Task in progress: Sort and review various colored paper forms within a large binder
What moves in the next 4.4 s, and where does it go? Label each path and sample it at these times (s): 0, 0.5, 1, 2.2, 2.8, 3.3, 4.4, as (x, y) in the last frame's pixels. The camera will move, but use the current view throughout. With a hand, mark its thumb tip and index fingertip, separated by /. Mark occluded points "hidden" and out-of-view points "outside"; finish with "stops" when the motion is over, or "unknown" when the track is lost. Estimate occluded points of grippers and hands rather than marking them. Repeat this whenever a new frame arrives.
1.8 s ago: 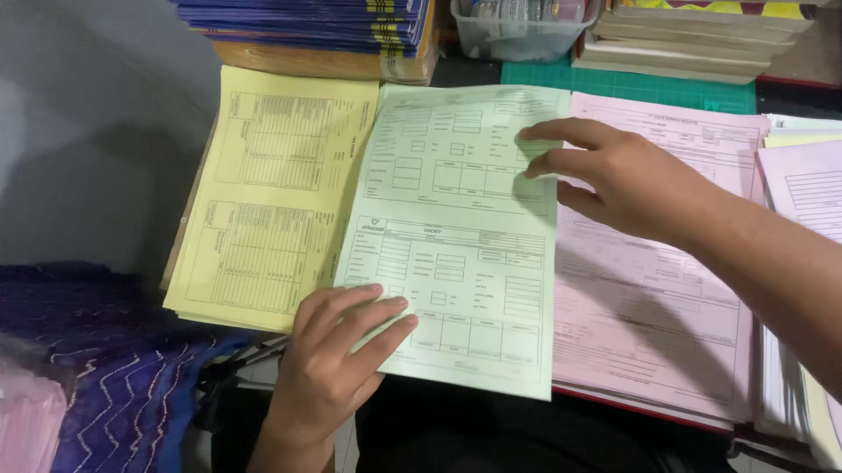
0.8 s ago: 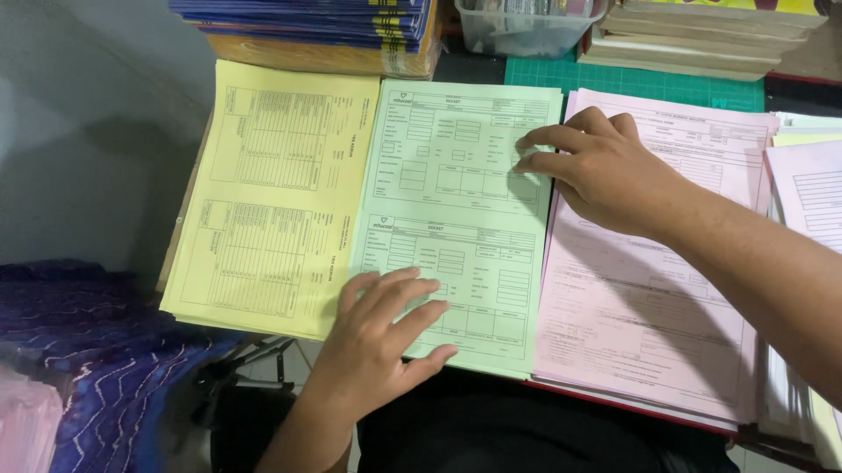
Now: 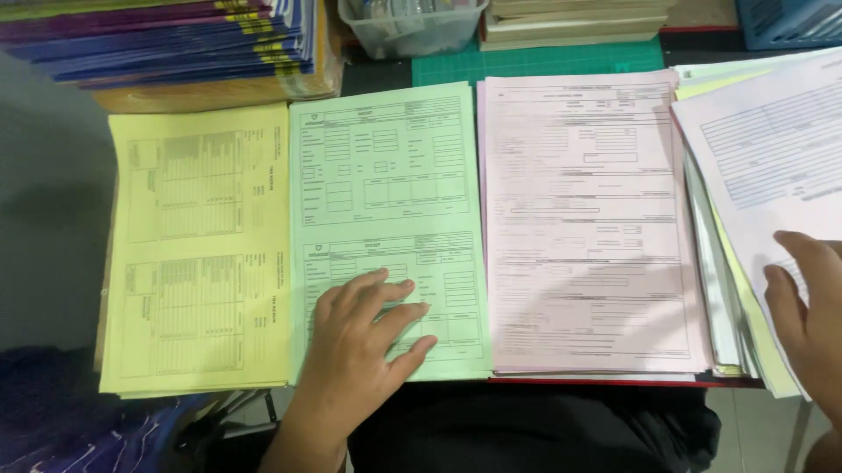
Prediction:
pink form with two tables: (783, 191) (837, 218) (823, 215) (623, 277) (642, 256) (628, 229) (590, 215)
left hand: (431, 341)/(422, 312) (430, 336)/(424, 311) (430, 334)/(425, 311) (430, 322)/(424, 298) (432, 319)/(424, 295) (434, 321)/(427, 295) (540, 376)/(523, 328)
right hand: (775, 266)/(781, 230) (773, 300)/(771, 283) (789, 290)/(792, 286) (699, 217)/(714, 218) (688, 214)/(705, 196) (706, 200)/(695, 181) (600, 100)/(609, 44)

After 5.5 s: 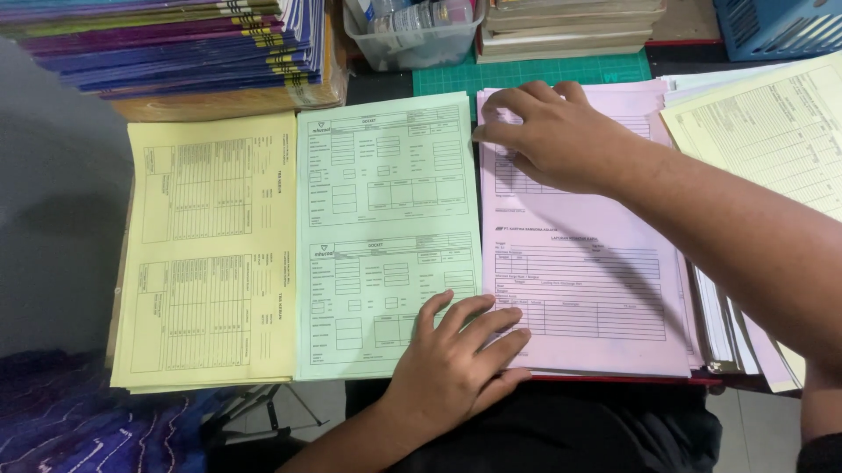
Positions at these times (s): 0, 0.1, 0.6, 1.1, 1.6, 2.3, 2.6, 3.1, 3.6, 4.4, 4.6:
yellow form with emblem: (783, 151) (783, 151) (783, 151) (783, 151) (827, 215) (730, 244) (568, 285) (372, 262) (181, 237) (187, 253) (187, 252)
left hand: (529, 368)/(521, 335) (527, 369)/(523, 336) (527, 372)/(526, 339) (525, 379)/(524, 348) (523, 377)/(521, 349) (518, 366)/(519, 345) (514, 418)/(490, 280) (306, 305)/(307, 284) (115, 234)/(104, 200) (129, 248)/(120, 213) (132, 244)/(122, 209)
right hand: (509, 154)/(477, 134) (524, 136)/(486, 101) (642, 130)/(615, 100) (712, 284)/(745, 256) (722, 281)/(732, 273) (715, 303)/(727, 293) (524, 455)/(485, 388) (583, 387)/(562, 339) (572, 330)/(562, 272) (571, 330)/(560, 279) (573, 330)/(562, 282)

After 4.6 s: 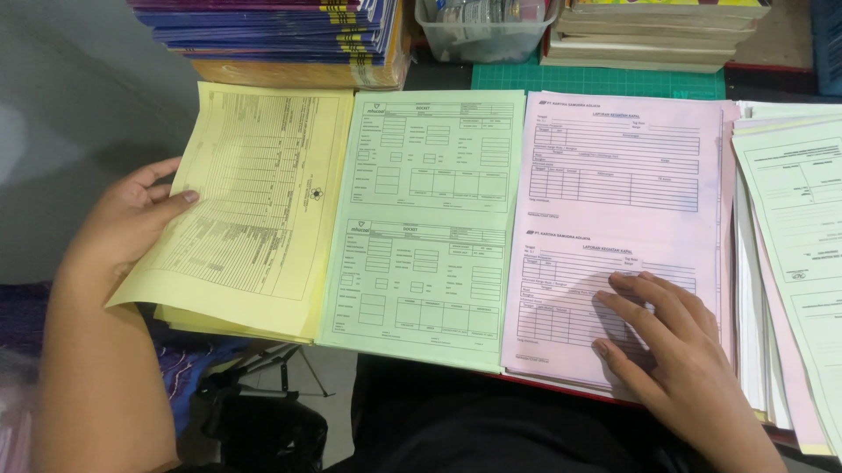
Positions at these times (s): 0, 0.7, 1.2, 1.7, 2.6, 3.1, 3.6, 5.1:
yellow form with emblem: (245, 210) (261, 204) stops
green four-panel form: (799, 236) (799, 236) outside outside (821, 223) (540, 289) (420, 230) (427, 215)
left hand: (196, 196)/(191, 162) (183, 201)/(161, 165) (428, 326)/(437, 282) (453, 328)/(464, 290) (451, 317)/(442, 249) (392, 328)/(392, 333) (343, 304)/(387, 294) (503, 375)/(503, 319)
right hand: (604, 350)/(600, 299) (610, 342)/(608, 314) (780, 321)/(818, 298) (838, 327)/(837, 330) outside/(699, 385) (668, 365)/(663, 345) (635, 349)/(637, 297) (533, 368)/(526, 342)

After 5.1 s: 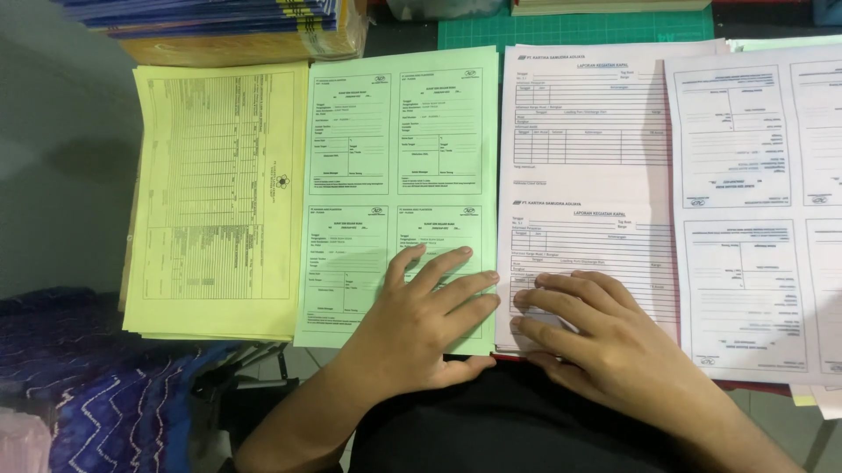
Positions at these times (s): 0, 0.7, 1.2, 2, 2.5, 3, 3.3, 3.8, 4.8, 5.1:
right hand: (528, 351)/(518, 325) (529, 347)/(517, 319) (518, 353)/(517, 316) (523, 353)/(518, 316) (523, 352)/(519, 316) (522, 352)/(517, 315) (522, 354)/(519, 315) (523, 354)/(518, 315) (536, 248)/(515, 238) (529, 216)/(498, 210)

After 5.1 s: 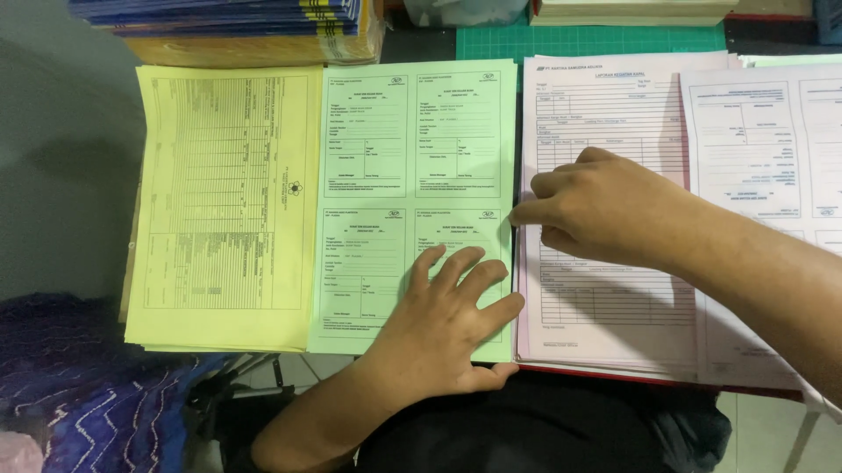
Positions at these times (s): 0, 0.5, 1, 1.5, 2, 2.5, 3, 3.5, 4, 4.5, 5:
pink four-panel form: (789, 208) (789, 208) (789, 208) (789, 208) (789, 208) (789, 208) (789, 208) (807, 231) (788, 251) (663, 283) (621, 248)
left hand: (513, 373)/(511, 304) (513, 373)/(513, 304) (510, 372)/(512, 305) (513, 369)/(513, 308) (509, 377)/(523, 305) (453, 372)/(482, 297) (459, 374)/(474, 299) (498, 351)/(477, 320) (512, 341)/(504, 302) (504, 357)/(486, 320) (621, 427)/(626, 425)
right hand: (546, 226)/(514, 220) (552, 143)/(519, 131) (533, 120)/(516, 100) (529, 124)/(516, 89) (522, 95)/(503, 46) (513, 71)/(492, 61) (670, 190)/(640, 108) (728, 398)/(723, 345) (767, 407)/(747, 398) outside (799, 163)/(798, 143)

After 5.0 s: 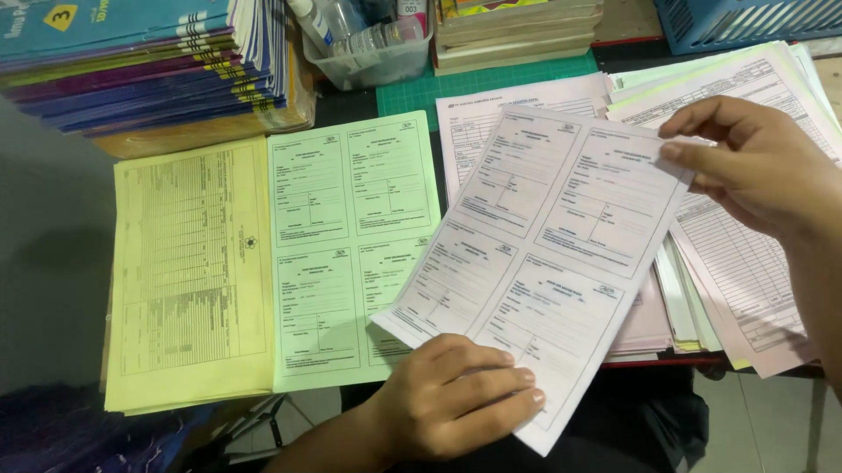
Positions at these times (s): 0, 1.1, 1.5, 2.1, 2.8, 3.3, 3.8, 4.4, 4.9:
pink four-panel form: (529, 247) (538, 213) stops
pink densely printed form: (743, 250) (743, 250) (743, 250) (743, 250) (743, 209) (739, 208) (751, 206) (721, 225) (721, 225)
left hand: (529, 399)/(535, 396) (492, 368)/(489, 352) (496, 374)/(492, 349) (497, 367)/(492, 347) (500, 366)/(494, 346) (500, 365)/(493, 346) (501, 365)/(496, 346) (508, 361)/(502, 346) (506, 359)/(497, 342)
right hand: (669, 153)/(665, 137) (580, 98)/(561, 77) (575, 108)/(561, 82) (626, 126)/(613, 62) (634, 149)/(637, 87) (634, 152)/(641, 86) (671, 87)/(685, 71) (613, 95)/(590, 83) (626, 91)/(595, 84)

